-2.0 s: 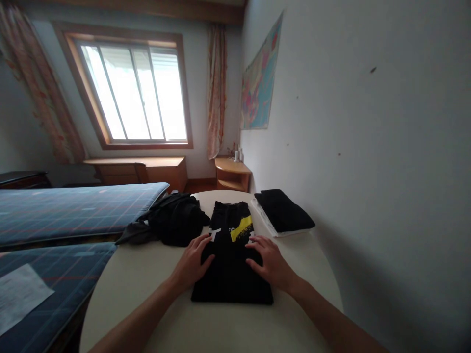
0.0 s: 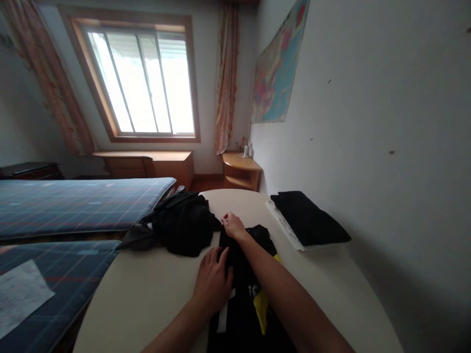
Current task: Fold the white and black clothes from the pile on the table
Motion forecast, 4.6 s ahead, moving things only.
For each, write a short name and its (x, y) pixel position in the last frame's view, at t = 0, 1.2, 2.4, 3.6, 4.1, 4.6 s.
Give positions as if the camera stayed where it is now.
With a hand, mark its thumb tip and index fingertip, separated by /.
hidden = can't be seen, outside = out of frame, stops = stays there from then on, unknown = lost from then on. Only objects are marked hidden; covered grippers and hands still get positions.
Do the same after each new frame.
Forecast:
black T-shirt with yellow and white print: (244, 294) (254, 297) (255, 293) (256, 305) (261, 318) (259, 316)
left hand: (227, 267)/(228, 249) (263, 313)/(270, 281) (254, 297)/(259, 271) (245, 288)/(246, 291) outside/(232, 344) outside/(248, 351)
right hand: (223, 220)/(224, 220) (257, 231)/(255, 231) (244, 223)/(244, 222) (250, 250)/(252, 254) outside/(293, 347) outside/(271, 343)

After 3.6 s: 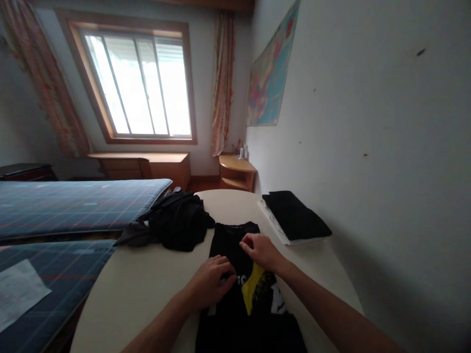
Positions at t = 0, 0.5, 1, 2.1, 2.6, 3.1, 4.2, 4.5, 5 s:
black T-shirt with yellow and white print: (244, 292) (247, 302) (246, 300) (248, 305) (247, 305) (248, 310) (241, 282) (242, 281) (239, 274)
left hand: (235, 277)/(236, 279) (221, 340)/(221, 324) (218, 341)/(235, 329) (228, 332)/(242, 320) (226, 327)/(235, 314) (224, 294)/(231, 286) (219, 223)/(222, 219) (231, 239)/(233, 228) (227, 259)/(231, 245)
right hand: (240, 244)/(242, 247) (277, 341)/(275, 325) (267, 341)/(256, 323) (270, 337)/(278, 334) (268, 320)/(280, 324) (265, 293)/(262, 288) (250, 224)/(248, 220) (242, 233)/(240, 227) (232, 294)/(228, 266)

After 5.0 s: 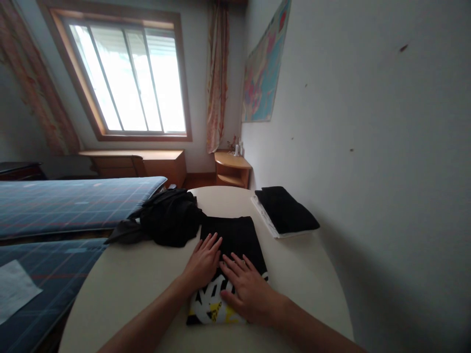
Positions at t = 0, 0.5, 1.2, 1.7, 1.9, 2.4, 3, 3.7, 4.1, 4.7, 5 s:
black T-shirt with yellow and white print: (230, 267) (231, 268) (233, 297) (233, 294) (233, 294) (232, 277) (234, 292) (234, 301) (233, 299) (235, 295) (236, 299)
left hand: (218, 253)/(223, 239) (215, 323)/(232, 293) unknown
right hand: (222, 285)/(219, 259) (246, 329)/(234, 296) outside (247, 255)/(247, 238) (250, 248)/(250, 239) (252, 224)/(251, 220) (281, 292)/(269, 283) (279, 287)/(269, 279) (265, 266)/(257, 257) (268, 257)/(254, 255) (234, 271)/(233, 248)

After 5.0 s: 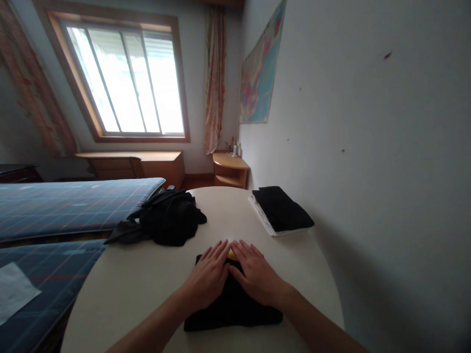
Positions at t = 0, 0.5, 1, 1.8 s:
black T-shirt with yellow and white print: (233, 294) (230, 295) (231, 294) (257, 247)
left hand: (224, 265)/(230, 246) (223, 274)/(220, 252) (208, 257)/(212, 256) (212, 262)/(213, 245)
right hand: (232, 267)/(231, 246) (231, 285)/(231, 256) (231, 265)/(232, 253) (253, 223)/(252, 220)

